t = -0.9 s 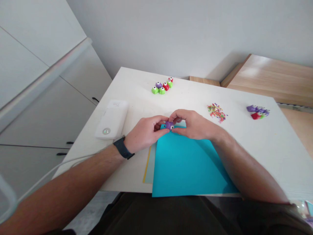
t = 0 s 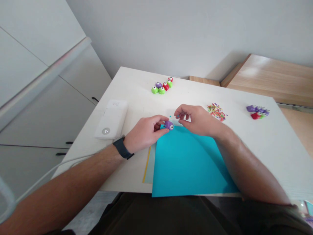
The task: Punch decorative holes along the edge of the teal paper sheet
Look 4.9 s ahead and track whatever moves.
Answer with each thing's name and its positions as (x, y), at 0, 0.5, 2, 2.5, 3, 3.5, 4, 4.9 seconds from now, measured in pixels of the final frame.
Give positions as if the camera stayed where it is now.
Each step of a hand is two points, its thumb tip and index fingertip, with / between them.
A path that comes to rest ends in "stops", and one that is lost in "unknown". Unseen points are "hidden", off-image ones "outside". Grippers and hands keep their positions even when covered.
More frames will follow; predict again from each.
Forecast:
right hand: (182, 121)/(177, 117) (177, 117)/(174, 115) (195, 114)/(187, 113) (174, 131)/(173, 124) (174, 129)/(173, 127) (175, 130)/(173, 128) (175, 130)/(172, 126) (175, 131)/(171, 125)

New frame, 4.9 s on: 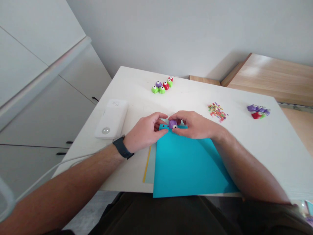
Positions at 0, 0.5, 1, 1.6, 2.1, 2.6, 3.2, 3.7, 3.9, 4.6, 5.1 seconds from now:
left hand: (168, 131)/(168, 119) (168, 130)/(169, 118) (168, 129)/(169, 119) (168, 129)/(169, 120) (168, 129)/(169, 120) (168, 129)/(169, 121) (168, 129)/(169, 121) (172, 132)/(170, 121) (178, 138)/(173, 121) (177, 135)/(174, 123) (173, 127)/(169, 121)

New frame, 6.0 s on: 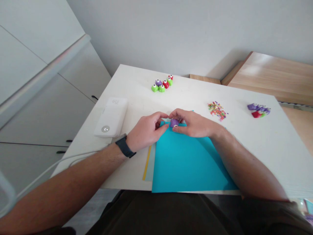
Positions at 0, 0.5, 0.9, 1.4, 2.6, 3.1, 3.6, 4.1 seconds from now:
left hand: (168, 125)/(169, 118) (169, 128)/(171, 118) (170, 130)/(172, 118) (172, 131)/(175, 120) (172, 130)/(173, 123) (171, 130)/(172, 125) (171, 130)/(172, 126) (173, 130)/(172, 121)
right hand: (175, 129)/(170, 120) (175, 132)/(171, 123) (175, 130)/(171, 122) (174, 131)/(172, 122) (178, 130)/(174, 127) (177, 129)/(174, 126) (177, 130)/(175, 128) (177, 130)/(172, 122)

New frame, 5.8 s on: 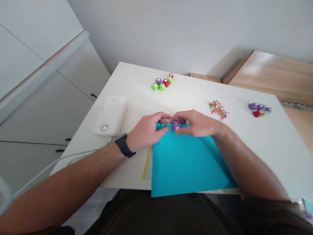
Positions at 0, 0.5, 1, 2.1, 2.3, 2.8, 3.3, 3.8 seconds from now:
left hand: (169, 128)/(171, 119) (169, 127)/(171, 119) (169, 128)/(171, 119) (171, 129)/(173, 119) (178, 135)/(175, 119) (180, 136)/(176, 120) (180, 134)/(176, 121) (171, 127)/(170, 119)

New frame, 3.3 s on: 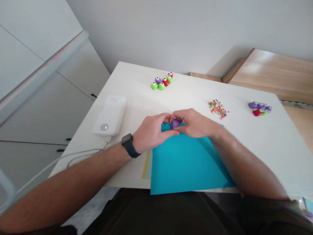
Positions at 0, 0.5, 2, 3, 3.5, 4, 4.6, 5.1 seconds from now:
left hand: (179, 134)/(176, 120) (170, 127)/(170, 118) (170, 127)/(171, 119) (172, 128)/(173, 121) stops

